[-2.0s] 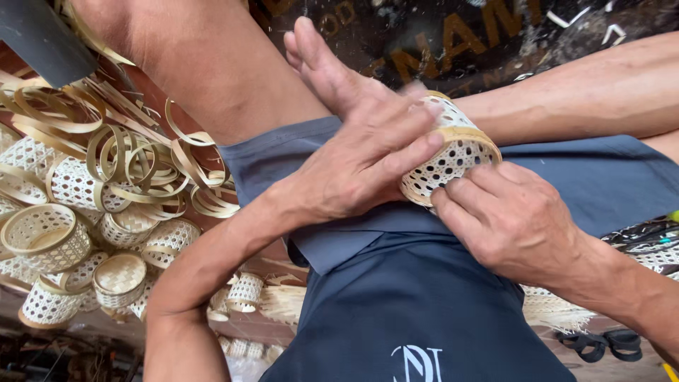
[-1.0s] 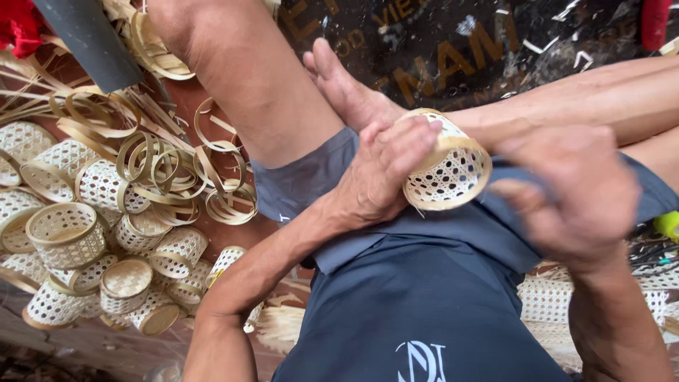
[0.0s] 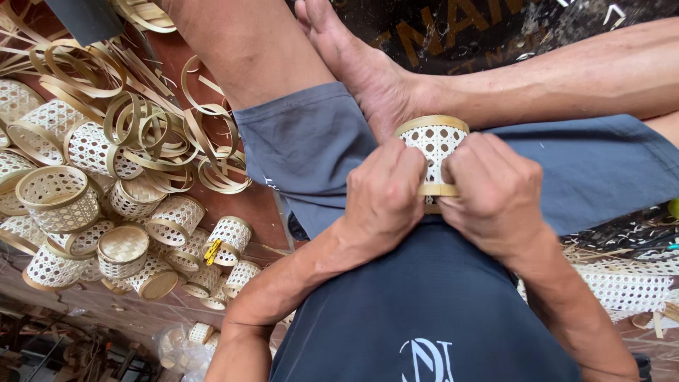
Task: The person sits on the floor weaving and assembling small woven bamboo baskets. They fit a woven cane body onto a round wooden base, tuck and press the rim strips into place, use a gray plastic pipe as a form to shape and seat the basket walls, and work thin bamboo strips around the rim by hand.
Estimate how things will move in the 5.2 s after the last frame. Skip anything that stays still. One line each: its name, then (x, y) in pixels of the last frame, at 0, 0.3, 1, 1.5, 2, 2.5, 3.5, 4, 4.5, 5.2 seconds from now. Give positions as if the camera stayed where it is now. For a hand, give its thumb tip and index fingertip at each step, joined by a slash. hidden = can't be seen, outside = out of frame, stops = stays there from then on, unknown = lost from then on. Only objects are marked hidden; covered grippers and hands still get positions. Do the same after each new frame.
small woven bamboo basket: (433, 159) (446, 153) (476, 80) outside outside outside (459, 39) outside stops
left hand: (417, 172)/(414, 171) (440, 151)/(445, 115) (448, 40)/(447, 24) outside outside outside outside (249, 6)/outside outside outside
right hand: (444, 176)/(460, 174) (476, 138)/(475, 124) (504, 49)/(499, 36) outside outside outside (466, 3)/outside outside unknown

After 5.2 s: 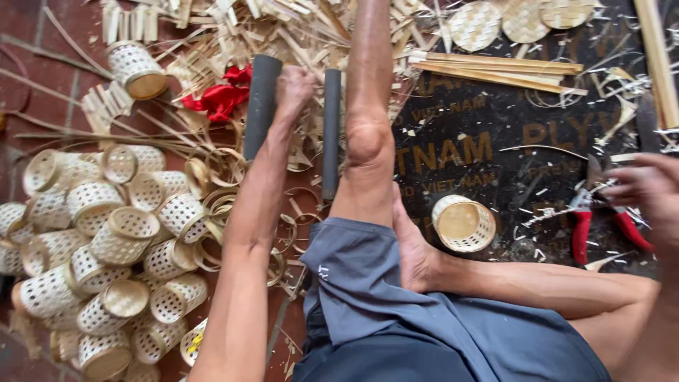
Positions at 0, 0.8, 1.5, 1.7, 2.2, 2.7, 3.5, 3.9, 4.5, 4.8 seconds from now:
wide gray plastic pipe: (260, 106) (263, 110) (457, 180) (455, 201) (496, 212) (504, 311) (477, 285) (502, 256) (463, 306) outside
long thin bamboo strip: hidden (564, 156) (612, 249) (610, 283) (575, 175) (536, 235) (493, 266) (516, 213) (456, 276) (415, 354)
left hand: (320, 60)/(319, 71) (292, 122)/(247, 93) (421, 233)/(431, 162) (408, 236)/(440, 194) (488, 223)/(481, 178) (467, 286)/(510, 273) (468, 276)/(498, 227) (478, 232)/(485, 181) (418, 250)/(450, 309) (410, 319)/(400, 371)
right hand: (436, 179)/(371, 203) (497, 187)/(494, 178) (571, 239)/(566, 231) (621, 296)/(596, 275) (561, 192)/(556, 192) (554, 163)/(535, 163) (539, 190)/(528, 190) (585, 243)/(589, 236) (516, 276)/(524, 261) outside/(459, 291)

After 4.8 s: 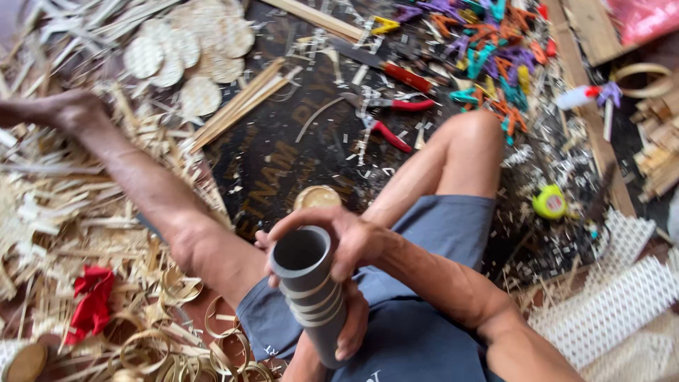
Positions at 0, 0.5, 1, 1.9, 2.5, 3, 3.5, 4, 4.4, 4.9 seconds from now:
wide gray plastic pipe: (314, 295) (306, 348) (162, 297) (125, 275) stops
narrow gray plastic pipe: (146, 225) (146, 225) (146, 225) (146, 225) (122, 227) (169, 211) (227, 235) (148, 247) (174, 284) (181, 298)
long thin bamboo strip: (315, 302) (238, 299) (171, 296) (238, 66) (192, 112) (191, 117) (201, 138) (284, 96) (309, 86) (337, 86)
left hand: (318, 284)/(344, 323) (288, 317)/(322, 327) (198, 293)/(191, 267) (137, 267)/(117, 276) (149, 198)/(140, 201) (209, 219)/(222, 189) (224, 230)/(268, 221) (191, 247)/(161, 237) (176, 250)/(152, 252) (305, 197)/(298, 193)
right hand: (341, 280)/(273, 239) (325, 370)/(272, 341) (236, 228)/(232, 219) (275, 143)/(273, 143) (246, 162)/(249, 158) (245, 180)/(244, 178) (254, 207)/(256, 208) (297, 152)/(297, 160) (337, 158)/(330, 168) (373, 158)/(367, 173)

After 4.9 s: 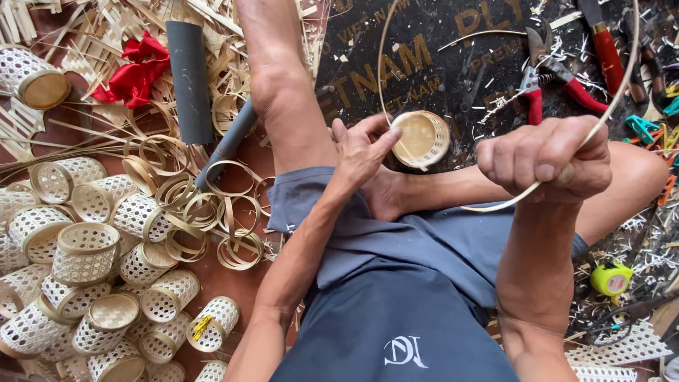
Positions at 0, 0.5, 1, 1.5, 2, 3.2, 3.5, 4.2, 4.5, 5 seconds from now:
small woven bamboo basket: (420, 139) (420, 139) (420, 139) (420, 139) (420, 139) (423, 163) (421, 163) (424, 169) (419, 167) (412, 169)
long thin bamboo strip: (631, 58) (588, 50) (467, 285) (571, 303) (526, 285) (546, 208) (542, 201) (422, 161) (416, 161) (536, 191)
left hand: (399, 131)/(391, 120) (379, 128)/(384, 132) (359, 103)/(358, 88) (441, 280)/(458, 279) (423, 201)/(419, 192) (409, 168)/(409, 155) (412, 163)/(411, 155) (416, 165)/(411, 167) (414, 169)/(407, 162) (399, 175)/(400, 170)
right hand: (575, 173)/(547, 181) (570, 133)/(551, 142) (509, 137)/(484, 131) (567, 127)/(563, 118) (463, 179)/(445, 170) (444, 152)/(437, 145) (443, 158)/(433, 145) (430, 162)/(434, 155) (423, 161)/(427, 153) (411, 161)/(413, 156)

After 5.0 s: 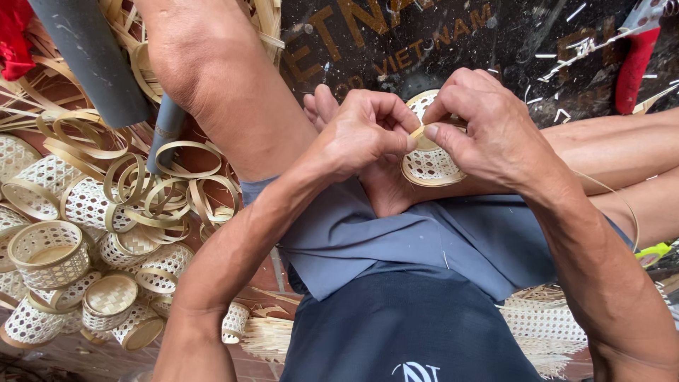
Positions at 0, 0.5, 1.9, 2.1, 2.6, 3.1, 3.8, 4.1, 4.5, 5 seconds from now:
small woven bamboo basket: (434, 141) (439, 139) (415, 138) (412, 135) (424, 130) (419, 137) (427, 139) (425, 145) (426, 142) (432, 136)
long thin bamboo strip: (621, 199) (429, 122) (621, 230) (614, 210) (507, 282) (592, 200) (435, 104) (441, 98) (429, 102) (438, 89)
left hand: (415, 143)/(415, 135) (415, 137)/(409, 132) (417, 161)/(400, 147) (412, 161)/(395, 151) (404, 132)/(395, 127) (405, 135)/(396, 127) (403, 143)/(393, 135) (403, 152)/(397, 143) (402, 152)/(399, 143) (405, 146)/(403, 137)
right hand: (434, 131)/(438, 124) (450, 117)/(448, 105) (426, 156)/(437, 146) (438, 148)/(448, 138) (415, 105)/(425, 89) (428, 119)/(432, 114) (429, 141)/(433, 123) (407, 139)/(404, 131) (408, 142)/(403, 126) (415, 130)/(414, 117)

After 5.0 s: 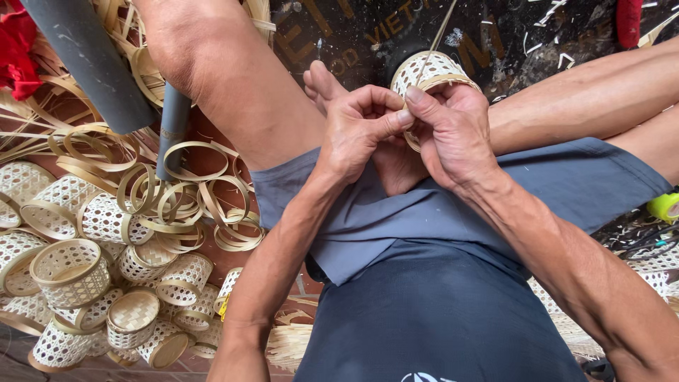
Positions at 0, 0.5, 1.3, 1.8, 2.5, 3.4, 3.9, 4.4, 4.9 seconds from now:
small woven bamboo basket: (433, 93) (430, 95) (437, 96) (437, 99) (437, 99) (433, 102) (434, 109) (433, 92) (440, 95)
long thin bamboo strip: (433, 48) (455, 37) (425, 89) (430, 90) (433, 86) (425, 87) (435, 87) (437, 38) (471, 50)
left hand: (407, 114)/(404, 106) (417, 116)/(410, 106) (413, 122)/(410, 113) (419, 113)/(414, 100) (431, 101)/(414, 97) (407, 121)/(410, 92) (423, 94)/(409, 86) (400, 91)/(399, 84) (411, 115)/(408, 102)
right hand: (415, 93)/(413, 82) (437, 91)/(430, 78) (445, 70)/(461, 63) (450, 79)/(464, 76) (445, 83)/(442, 71) (458, 82)/(460, 69) (447, 86)/(448, 75) (457, 24)/(462, 17) (418, 94)/(422, 85)

